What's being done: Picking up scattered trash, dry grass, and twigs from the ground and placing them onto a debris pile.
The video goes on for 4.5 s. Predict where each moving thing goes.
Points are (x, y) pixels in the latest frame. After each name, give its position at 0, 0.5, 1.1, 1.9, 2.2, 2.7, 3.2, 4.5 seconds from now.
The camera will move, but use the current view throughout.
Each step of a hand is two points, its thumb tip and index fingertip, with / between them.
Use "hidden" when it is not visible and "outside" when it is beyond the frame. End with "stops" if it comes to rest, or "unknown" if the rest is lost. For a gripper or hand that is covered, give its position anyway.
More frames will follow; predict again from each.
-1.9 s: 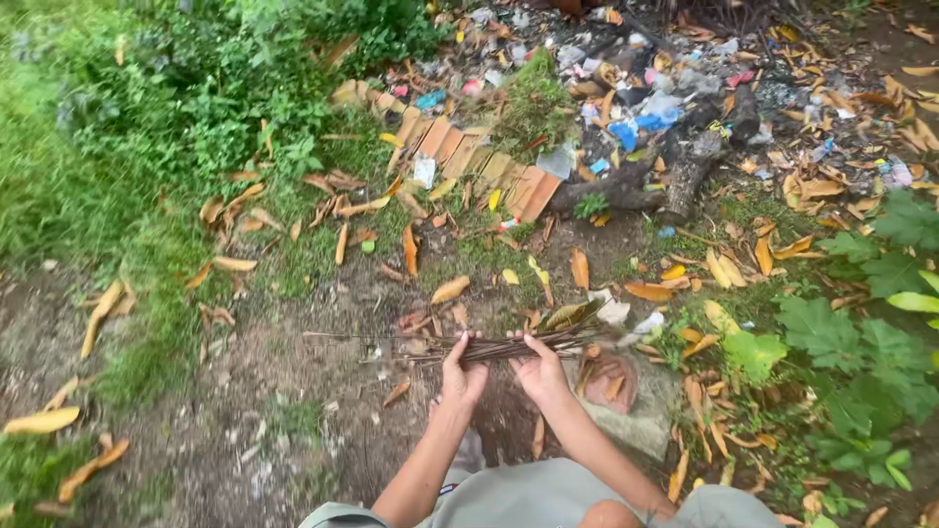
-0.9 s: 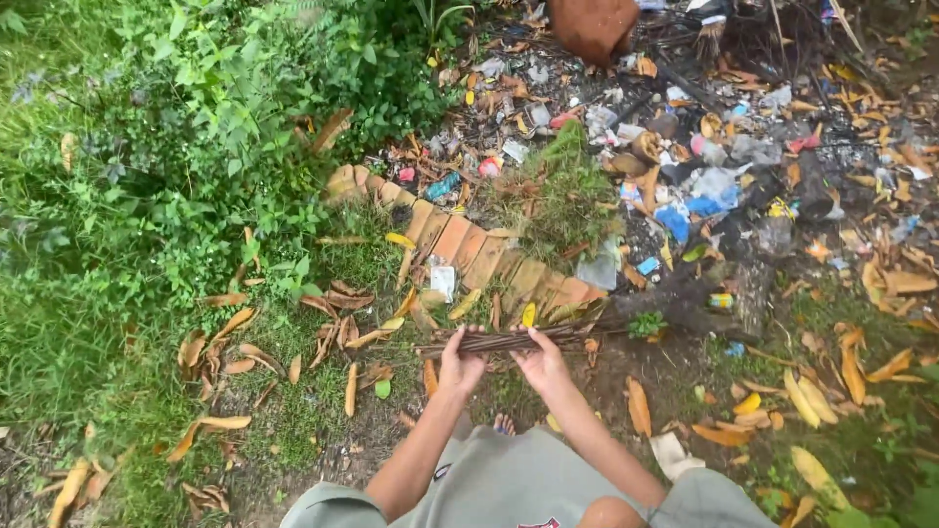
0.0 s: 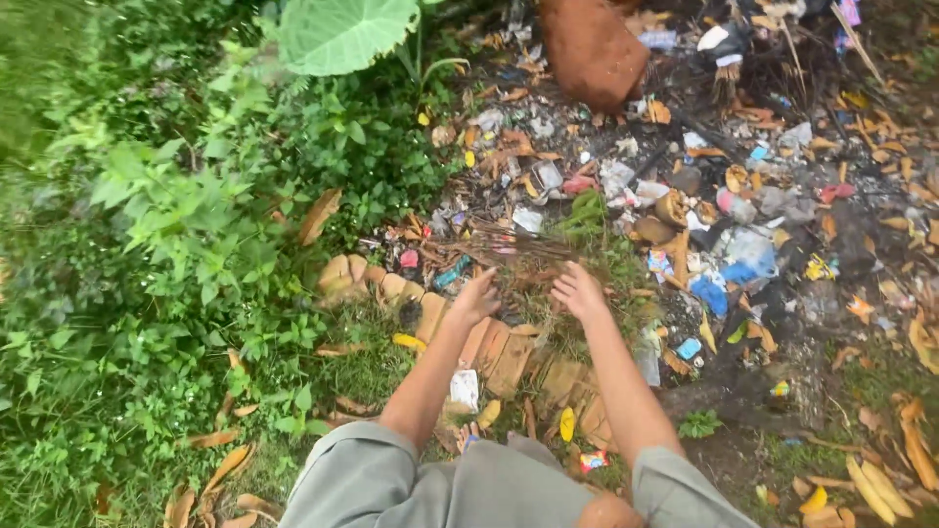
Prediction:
left hand: (492, 267)/(498, 269) (428, 347)/(434, 346) (405, 512)/(394, 507) outside outside outside outside outside
right hand: (570, 262)/(566, 262) (603, 332)/(597, 337) (482, 307)/(477, 306) outside outside outside outside outside

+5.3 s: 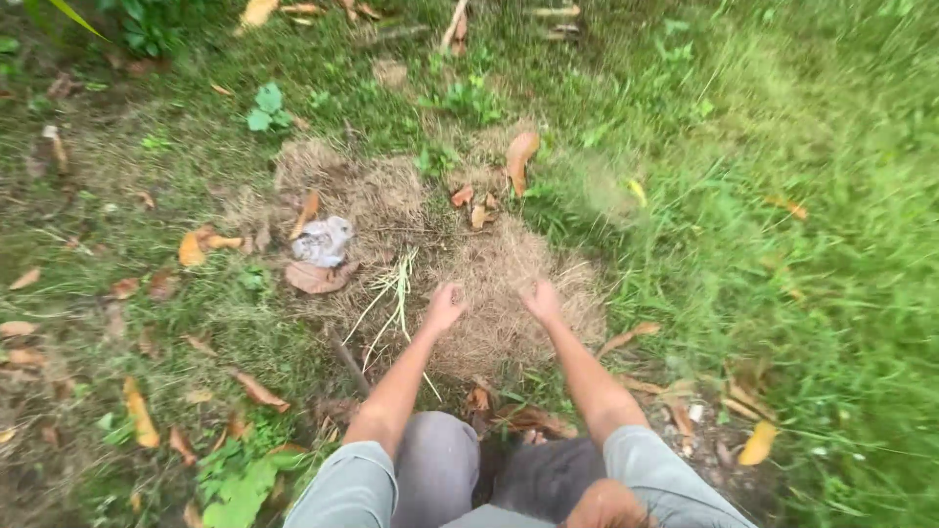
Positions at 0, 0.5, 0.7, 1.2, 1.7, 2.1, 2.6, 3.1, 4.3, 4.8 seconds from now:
clump of dry grass: (511, 293) (522, 282) (525, 289) (534, 296) (542, 298) (543, 300) (533, 299) stops
left hand: (468, 303)/(460, 290) (488, 299)/(476, 276) (489, 310)/(477, 284) (496, 337)/(490, 316) (520, 353)/(522, 329) (498, 355)/(505, 334) (482, 351)/(481, 330) (483, 345)/(478, 327) (481, 348)/(483, 335) (457, 330)/(454, 325)
right hand: (517, 289)/(532, 276) (497, 286)/(516, 274) (502, 298)/(509, 284) (505, 329)/(507, 318) (543, 339)/(547, 331) (533, 342)/(536, 334) (532, 336)/(536, 328) (521, 330)/(525, 323) (510, 329)/(513, 317) (515, 304)/(520, 295)

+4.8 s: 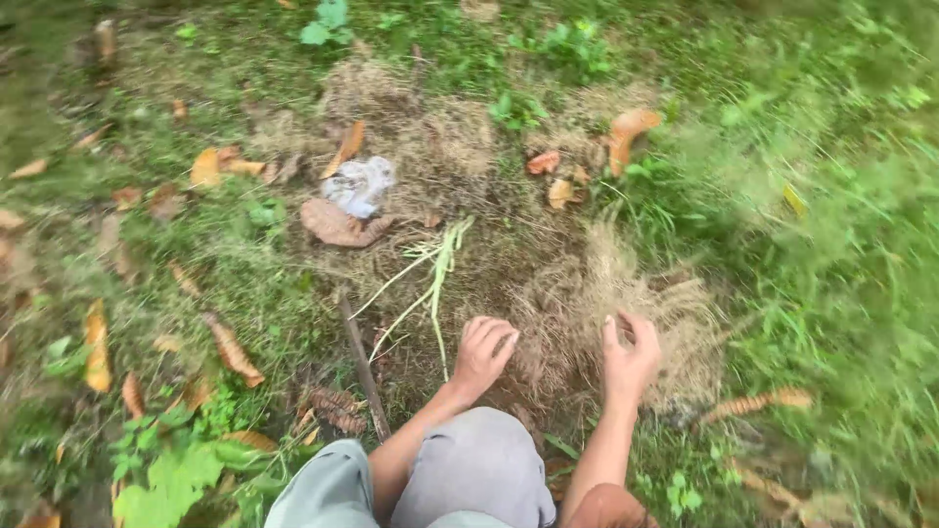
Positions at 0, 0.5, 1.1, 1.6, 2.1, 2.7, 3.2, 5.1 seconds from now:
long dark stick: (362, 367) (362, 367) (362, 367) (362, 367) (362, 367) (351, 351) (220, 346) (35, 491)
crumpled whitish plastic: (359, 186) (359, 186) (359, 186) (359, 186) (359, 186) (359, 186) (359, 186) (88, 373)
left hand: (515, 340)/(512, 332) (372, 322)/(367, 296) (56, 511)/(12, 462) outside/(80, 510) (181, 405)/(166, 390) (229, 393)/(203, 378) (195, 365)/(197, 354) (180, 459)/(190, 449)
right hand: (608, 321)/(617, 309) (504, 292)/(503, 283) (296, 366)/(298, 343) (253, 387)/(261, 375) (294, 365)/(323, 334) (358, 400)/(372, 383) (218, 477)/(232, 456) outside

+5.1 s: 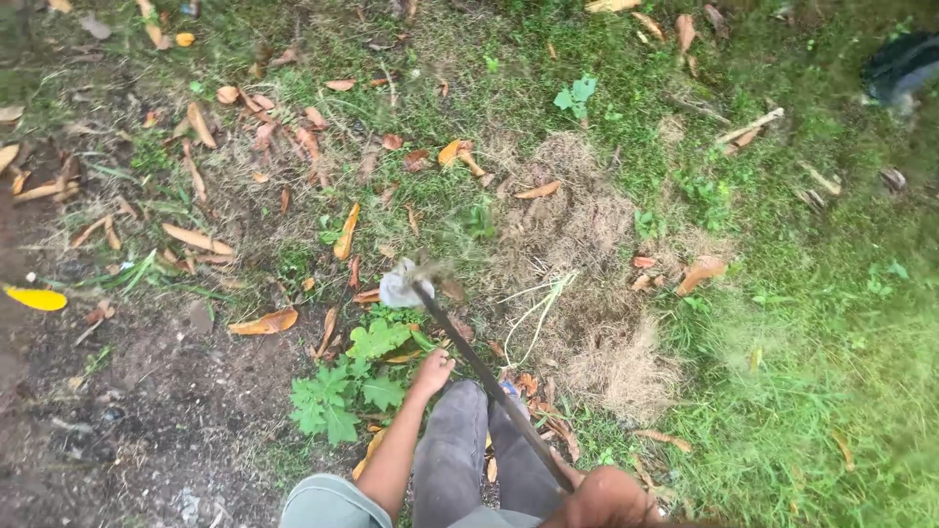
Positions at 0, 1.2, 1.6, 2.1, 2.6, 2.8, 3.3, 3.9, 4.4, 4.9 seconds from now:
long dark stick: (491, 384) (531, 300) (491, 248) (482, 315) (411, 202) (392, 214) (385, 229) (372, 247) (297, 389) outside
crumpled whitish plastic: (403, 286) (387, 287) (387, 287) (387, 287) (387, 287) (387, 287) (403, 284) (394, 383) outside outside
left hand: (456, 358)/(449, 350) (456, 371)/(452, 370) (475, 362)/(473, 357) (451, 376)/(449, 370) (415, 338)/(406, 331) (399, 306)/(386, 304) (396, 301)/(392, 288) (381, 403)/(376, 396) outside outside
right hand: (565, 523)/(552, 471) (576, 395)/(576, 375) (520, 315)/(515, 314) (554, 394)/(547, 375) (480, 306)/(483, 306) (451, 292)/(458, 288) (439, 305)/(447, 295) (469, 324)/(473, 309) (425, 399)/(415, 383) outside

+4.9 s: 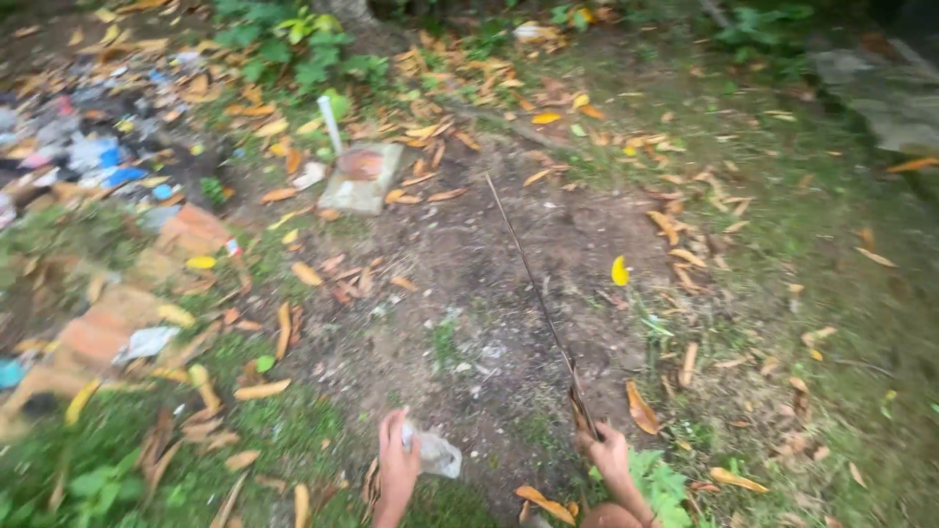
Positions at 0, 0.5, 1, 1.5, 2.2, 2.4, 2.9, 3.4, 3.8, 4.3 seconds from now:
long dark stick: (537, 293) (346, 213) (193, 171) (67, 153) outside hidden hidden hidden hidden hidden
crumpled whitish plastic: (431, 452) (288, 340) (166, 252) (70, 201) outside outside stops
left hand: (413, 433)/(402, 403) (270, 339)/(254, 323) (152, 266)/(131, 255) (61, 211)/(39, 202) outside outside (27, 156)/(25, 155) (102, 135)/(102, 130) (141, 86)/(141, 81) (157, 58)/(156, 56)
right hand: (579, 431)/(580, 429) (417, 296)/(420, 292) (289, 213)/(297, 183) (167, 184)/(173, 180) outside (65, 135)/(69, 135) (192, 157)/(195, 157) (238, 151)/(249, 148) (245, 107)/(249, 105) (244, 63)/(247, 63)

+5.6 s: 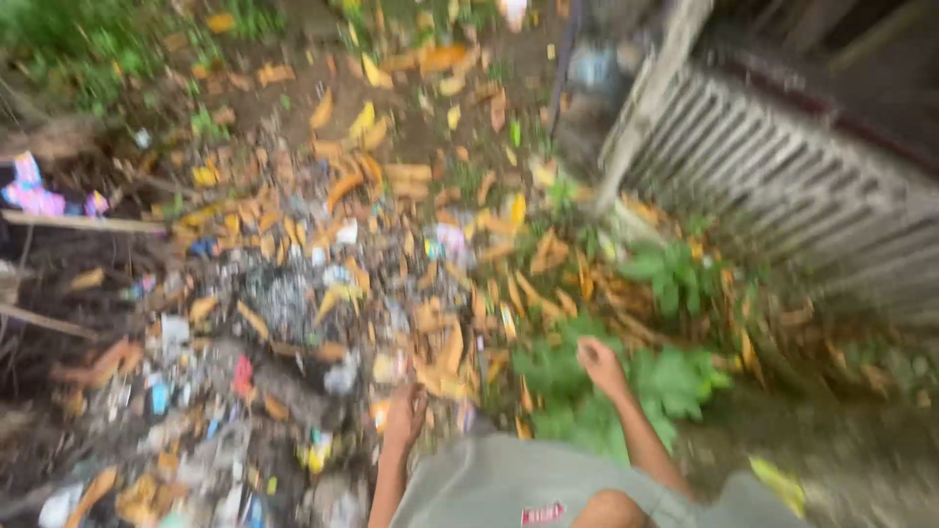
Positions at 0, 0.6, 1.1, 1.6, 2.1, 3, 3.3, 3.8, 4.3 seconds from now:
left hand: (423, 395)/(419, 381) (432, 179)/(431, 175) (421, 90)/(421, 87) outside outside outside outside outside outside
right hand: (580, 352)/(577, 341) (550, 218)/(547, 212) (521, 80)/(522, 77) (485, 25)/(486, 23) outside outside outside outside outside

